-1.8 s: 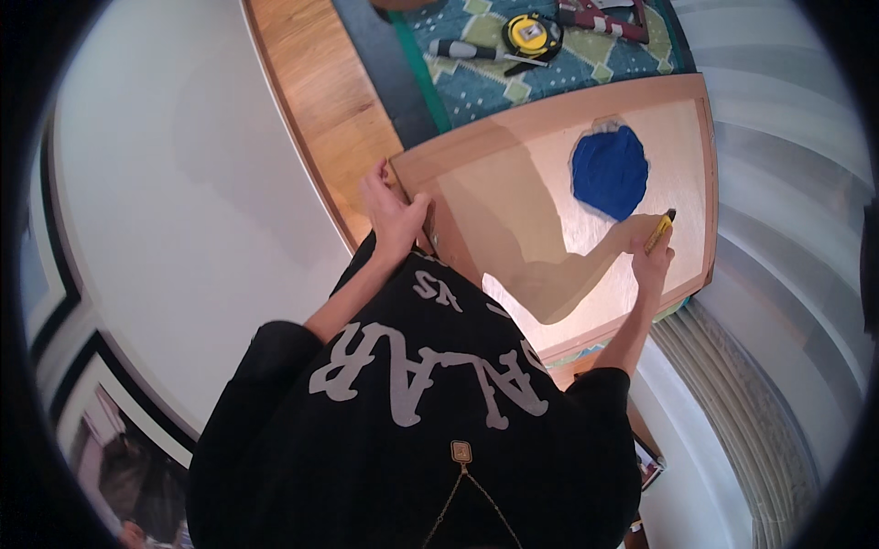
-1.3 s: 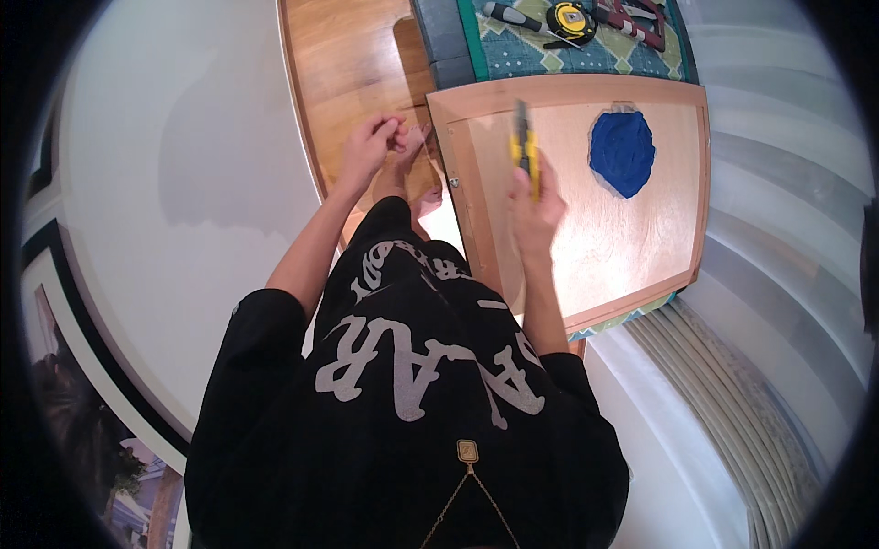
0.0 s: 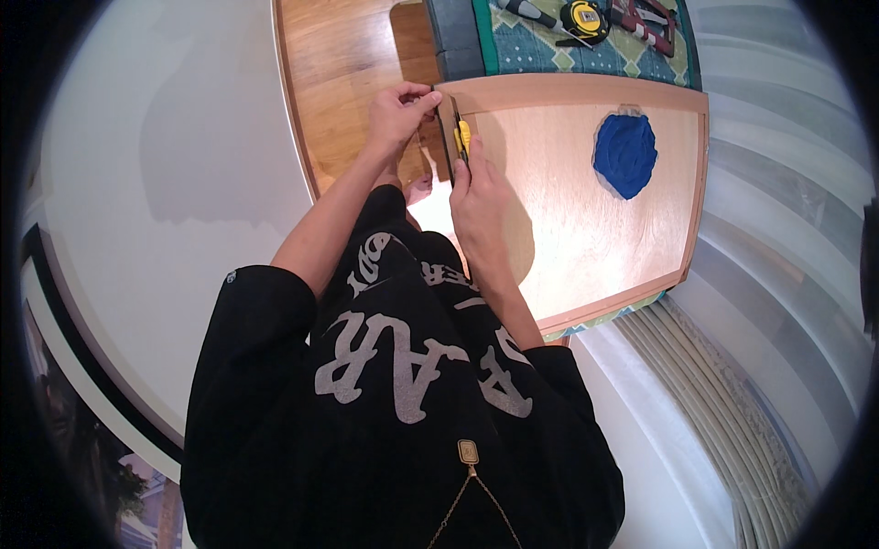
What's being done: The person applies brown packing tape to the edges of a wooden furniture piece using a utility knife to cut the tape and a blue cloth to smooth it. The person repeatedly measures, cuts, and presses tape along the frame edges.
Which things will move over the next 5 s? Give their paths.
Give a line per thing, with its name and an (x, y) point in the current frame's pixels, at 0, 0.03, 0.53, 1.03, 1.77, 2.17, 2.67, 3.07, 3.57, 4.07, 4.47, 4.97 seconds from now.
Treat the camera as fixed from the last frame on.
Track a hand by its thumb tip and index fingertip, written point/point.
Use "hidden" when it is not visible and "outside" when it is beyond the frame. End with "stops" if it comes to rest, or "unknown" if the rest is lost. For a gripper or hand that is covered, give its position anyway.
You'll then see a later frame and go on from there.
yellow utility knife: (463, 137) (463, 138) (503, 167) (709, 135) (705, 132) (704, 132) (680, 200) (666, 221) stops
blue cloth: (625, 154) (625, 154) (625, 154) (625, 154) (625, 154) (625, 154) (625, 154) (625, 154) (617, 195) (592, 200) (591, 153) (533, 61)
left hand: (438, 94)/(430, 91) (438, 94)/(430, 91) (411, 87)/(407, 83) (563, 72)/(558, 74) (579, 95)/(569, 90) (578, 92)/(568, 87) (580, 67)/(566, 67) outside outside outside outside (527, 76)/(535, 69)
right hand: (460, 166)/(476, 137) (460, 166)/(476, 138) (496, 185)/(515, 164) (700, 138)/(708, 132) (699, 131)/(699, 126) (698, 132)/(700, 127) (671, 211)/(689, 195) (618, 167)/(647, 162) (592, 203)/(608, 207) (566, 206)/(579, 219) (559, 154)/(571, 176) (525, 165)/(538, 169)

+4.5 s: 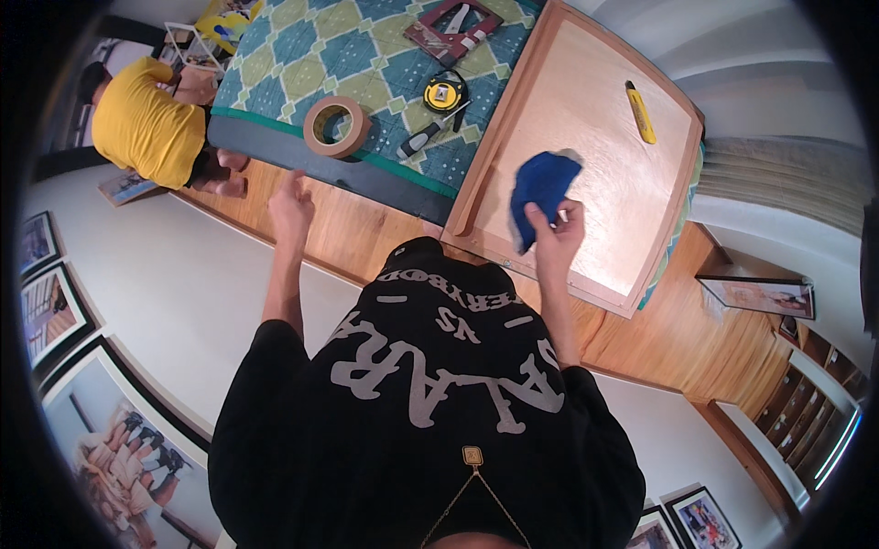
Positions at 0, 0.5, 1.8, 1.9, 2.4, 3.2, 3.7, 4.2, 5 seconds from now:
blue cloth: (543, 192) (458, 168) hidden hidden hidden (450, 225) (533, 25) (523, 74) (592, 155)
left hand: (311, 192)/(300, 174) (467, 172)/(465, 161) (535, 24)/(535, 20) (535, 9)/outside (529, 38)/(527, 32) (449, 228)/(447, 225) (538, 28)/(537, 25) (527, 74)/(523, 74) (476, 121)/(440, 83)
right hand: (532, 204)/(552, 203) (528, 215)/(537, 205) (533, 227)/(549, 217) (530, 229)/(545, 218) (534, 224)/(551, 215) (533, 216)/(550, 205) (531, 227)/(548, 217) (533, 226)/(549, 217) (586, 170)/(608, 140)

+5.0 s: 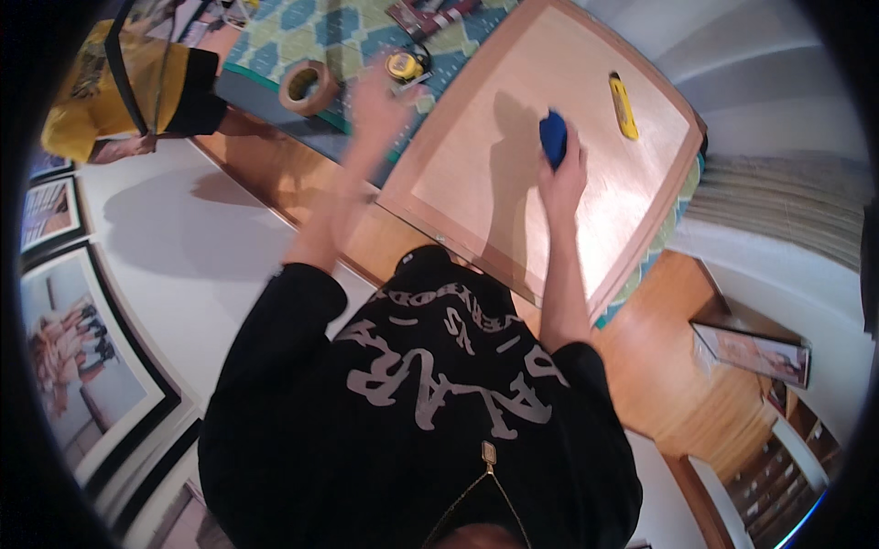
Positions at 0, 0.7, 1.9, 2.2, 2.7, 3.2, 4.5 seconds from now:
blue cloth: (554, 139) (569, 120) stops
roll of brown packing tape: (308, 86) (491, 284) (528, 337) (524, 318) (509, 297) (508, 292) (556, 321)
left hand: (425, 91)/(395, 54) (466, 276)/(448, 245) (494, 312)/(488, 313) (465, 263)/(462, 265) (461, 247)/(448, 242) (455, 231)/(446, 229) (456, 180)/(422, 170)
right hand: (542, 153)/(569, 122) (505, 336)/(503, 309) (538, 347)/(550, 329) (520, 309)/(531, 296) (504, 284)/(508, 275) (504, 278)/(508, 270) (561, 319)/(570, 314)

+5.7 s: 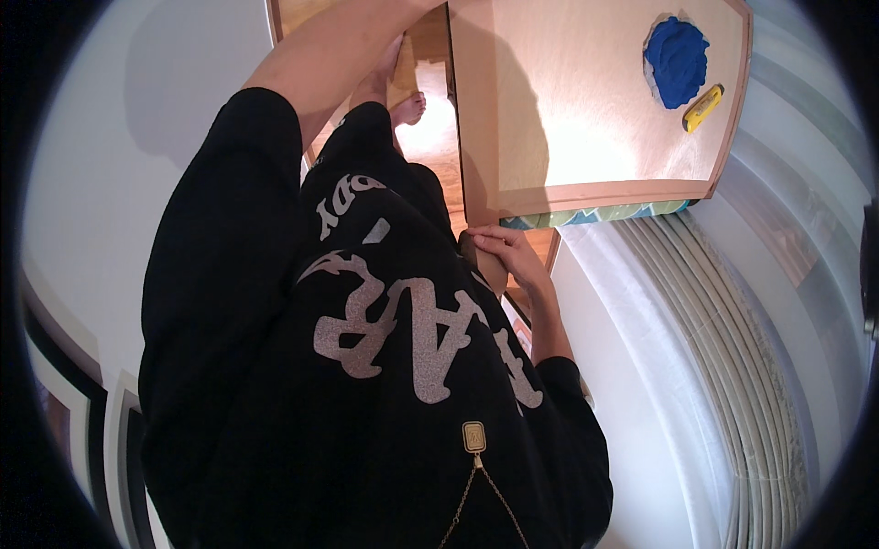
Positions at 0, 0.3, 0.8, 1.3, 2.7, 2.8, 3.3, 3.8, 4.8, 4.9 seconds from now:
yellow utility knife: (703, 107) (703, 107) (703, 107) (703, 107) (696, 108) (684, 135) (467, 266) (440, 215) (450, 213) (448, 213)
roll of brown packing tape: (483, 264) (485, 261) (484, 258) (481, 254) hidden hidden (443, 191) stops
left hand: outside outside (552, 66)/(573, 27) (473, 188)/(465, 168) outside (455, 17)/outside (443, 178)/(463, 177) (453, 172)/(457, 164) stops
right hand: (475, 238)/(467, 234) (476, 237)/(468, 234) (476, 226)/(466, 227) (473, 217)/(462, 219) (671, 100)/(683, 116) (671, 135)/(673, 140) (452, 255)/(455, 249) (419, 194)/(437, 202) (435, 193)/(445, 195) (432, 193)/(442, 195)

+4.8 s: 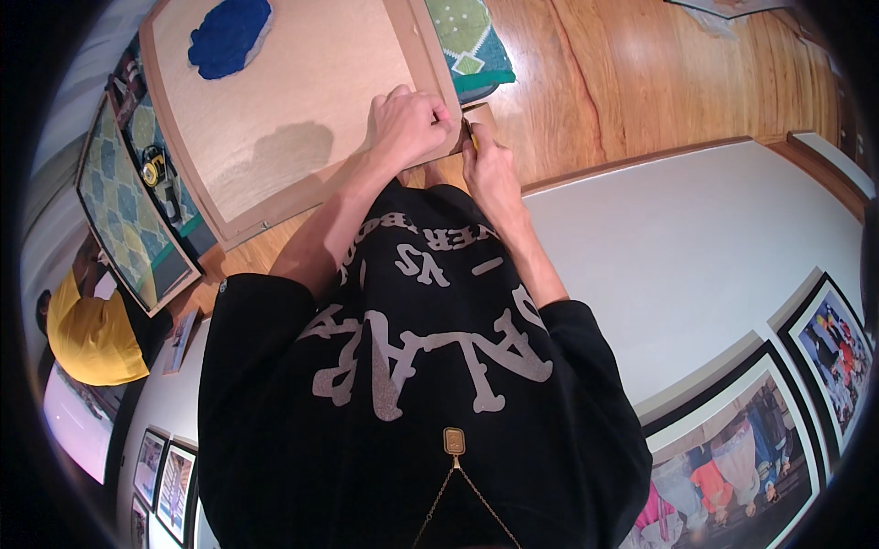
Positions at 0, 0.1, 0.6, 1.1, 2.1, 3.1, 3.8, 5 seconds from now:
yellow utility knife: (474, 140) (474, 142) (478, 161) (502, 151) (475, 124) (477, 107) (466, 143) (470, 182)
roll of brown packing tape: (479, 121) (479, 121) (479, 121) (490, 121) (324, 41) stops
left hand: (448, 127)/(440, 123) (447, 125)/(440, 123) (449, 125)/(439, 121) (448, 126)/(440, 122) (303, 207)/(290, 210) (392, 181)/(366, 175) (438, 137)/(433, 118) (355, 170)/(351, 153)
right hand: (468, 145)/(472, 131) (469, 147)/(473, 134) (475, 167)/(479, 152) (496, 114)/(514, 121) (467, 132)/(476, 110) (469, 112)/(484, 96) (465, 146)/(471, 135) (460, 166)/(469, 153)

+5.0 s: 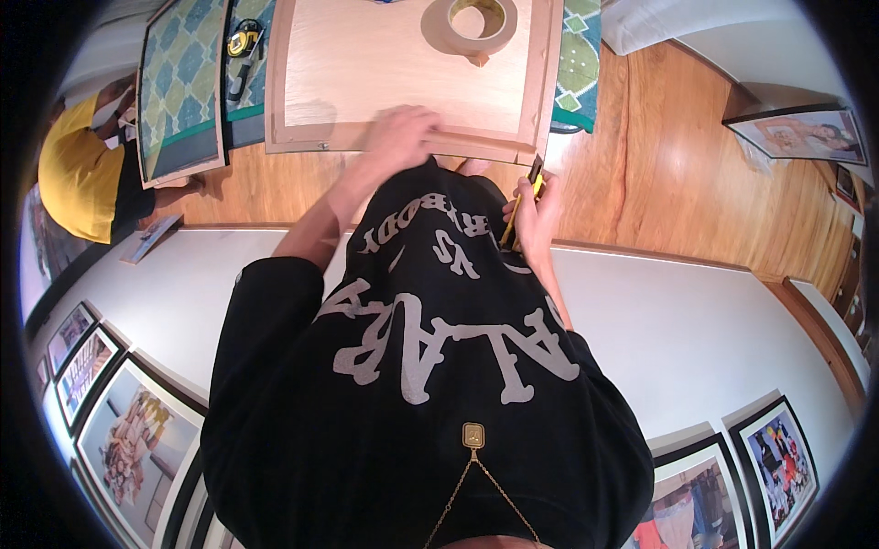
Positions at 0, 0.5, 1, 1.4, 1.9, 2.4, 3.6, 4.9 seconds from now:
yellow utility knife: (526, 196) (517, 191) (437, 100) (354, 19) stops
blue cloth: outside outside outside outside outside (393, 173) (409, 206) (530, 201)
left hand: (429, 142)/(433, 125) (338, 151)/(330, 144) (351, 152)/(353, 143) (403, 138)/(411, 116) (404, 147)/(412, 137) (406, 100)/(396, 95) stops
right hand: (524, 180)/(532, 174) (509, 176)/(521, 167) (437, 117)/(439, 73) (353, 29)/(339, 2) outside (400, 156)/(411, 152) (405, 147)/(409, 147) (525, 146)/(528, 147)

